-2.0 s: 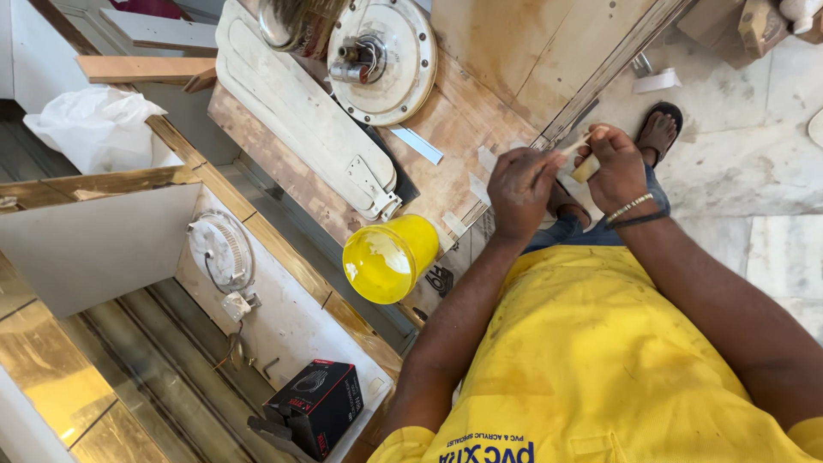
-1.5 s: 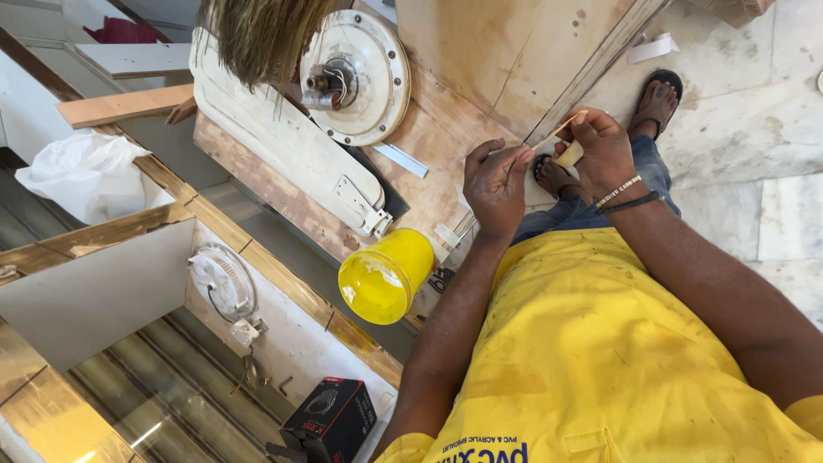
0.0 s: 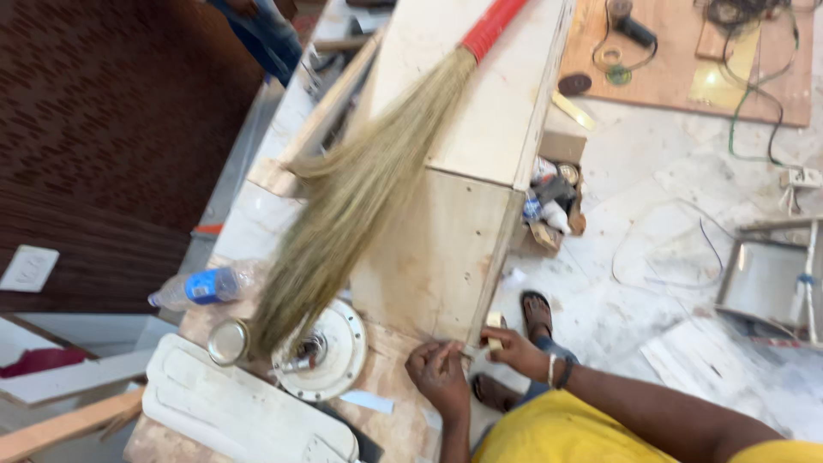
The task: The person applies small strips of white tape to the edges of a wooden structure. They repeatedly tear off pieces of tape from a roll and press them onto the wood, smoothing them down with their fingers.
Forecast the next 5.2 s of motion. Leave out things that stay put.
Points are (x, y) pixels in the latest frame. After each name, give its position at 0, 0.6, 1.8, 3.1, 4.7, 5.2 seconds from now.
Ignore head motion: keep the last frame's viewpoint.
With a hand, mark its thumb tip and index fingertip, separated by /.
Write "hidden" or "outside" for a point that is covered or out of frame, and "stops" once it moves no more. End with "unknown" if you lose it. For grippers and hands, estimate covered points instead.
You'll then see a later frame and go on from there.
left hand: (459, 349)/(453, 349) (466, 351)/(436, 349) (439, 346)/(435, 352) (433, 342)/(430, 345) unknown
right hand: (488, 359)/(475, 346) (481, 366)/(482, 353) (459, 351)/(470, 334) (462, 353)/(475, 326) unknown

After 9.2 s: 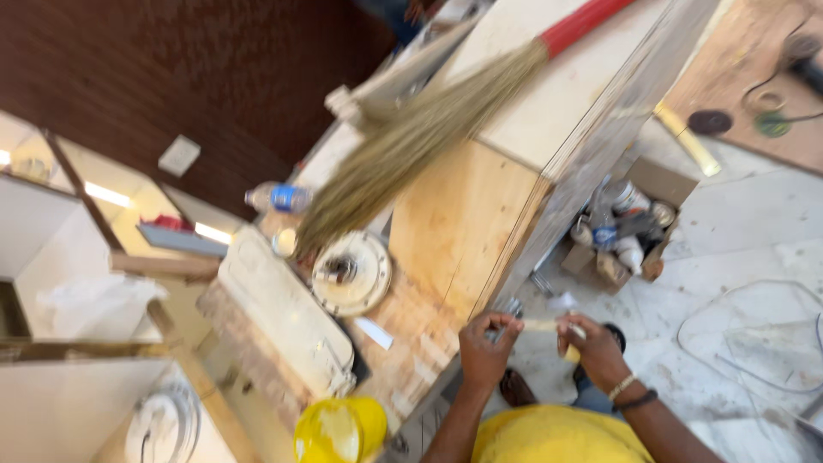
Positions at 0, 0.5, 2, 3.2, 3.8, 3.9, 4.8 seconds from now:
roll of masking tape: (574, 345) (537, 329) (541, 344) (547, 332) (532, 327) (545, 335) (703, 345)
left hand: (521, 322)/(512, 323) (483, 345)/(475, 342) (476, 329)/(468, 322) (475, 315)/(452, 298) (510, 342)/(510, 328) (524, 336)/(524, 319) (515, 313)/(504, 317)
right hand: (562, 327)/(559, 329) (520, 331)/(518, 330) (533, 363)/(537, 367) (539, 313)/(537, 309) (527, 307)/(521, 305) (539, 310)/(534, 309) (694, 315)/(688, 313)

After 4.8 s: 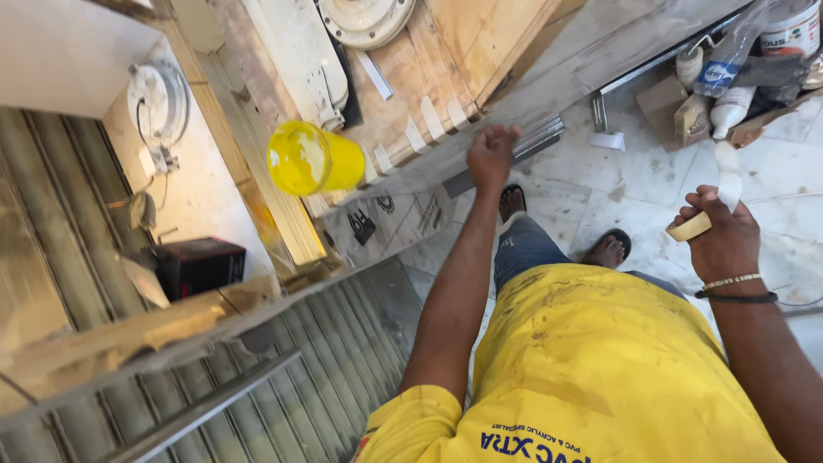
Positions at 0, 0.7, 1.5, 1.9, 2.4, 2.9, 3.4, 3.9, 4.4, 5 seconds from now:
roll of masking tape: (692, 225) (703, 238) (624, 182) (675, 54) outside outside outside outside outside outside
left hand: (519, 127)/(505, 130) (547, 159)/(556, 153) (547, 145)/(543, 143) (636, 35)/(620, 26) outside outside outside outside outside outside
right hand: (709, 193)/(703, 190) (699, 229)/(674, 232) (605, 197)/(592, 201) (696, 20)/(657, 23) outside outside outside outside outside outside

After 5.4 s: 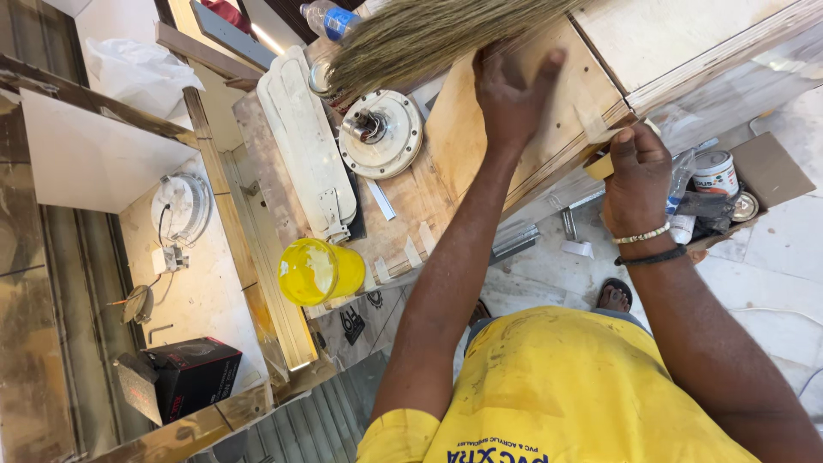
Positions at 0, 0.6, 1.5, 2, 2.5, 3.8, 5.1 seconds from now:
roll of masking tape: (615, 157) (654, 205) (639, 259) (630, 266) (605, 263) (629, 270) (594, 231)
left hand: (567, 71)/(507, 51) (517, 173)/(523, 173) (561, 230)/(566, 258) (601, 252)/(590, 241) (603, 251)/(596, 240) (544, 203)/(540, 203) (557, 207)/(549, 201)
right hand: (624, 130)/(608, 124) (737, 222)/(693, 151) (649, 268)/(645, 222) (658, 271)/(633, 223) (621, 261)/(610, 217) (624, 277)/(612, 246) (575, 250)/(563, 230)

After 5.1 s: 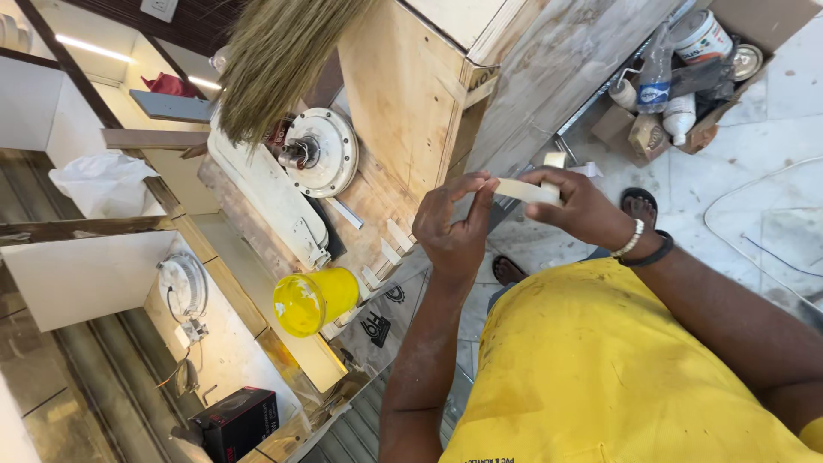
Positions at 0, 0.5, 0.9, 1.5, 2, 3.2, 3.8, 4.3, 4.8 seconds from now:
roll of masking tape: (553, 177) (543, 138) (508, 133) (507, 133) (516, 116) (478, 116) (508, 99) (503, 115) (491, 114)
left hand: (487, 182)/(473, 182) (457, 180)/(444, 184) (457, 179)/(441, 183) (448, 176)/(433, 180) (422, 151)/(412, 155) (421, 109)/(355, 78) (441, 90)/(368, 65) (439, 79)/(369, 56) (424, 98)/(368, 83)
right hand: (538, 206)/(525, 187) (521, 132)/(519, 137) (490, 113)/(487, 117) (495, 113)/(489, 111) (488, 122)/(485, 125) (449, 128)/(454, 132) (481, 121)/(481, 121) (484, 112)/(482, 107) (475, 115)/(477, 116)

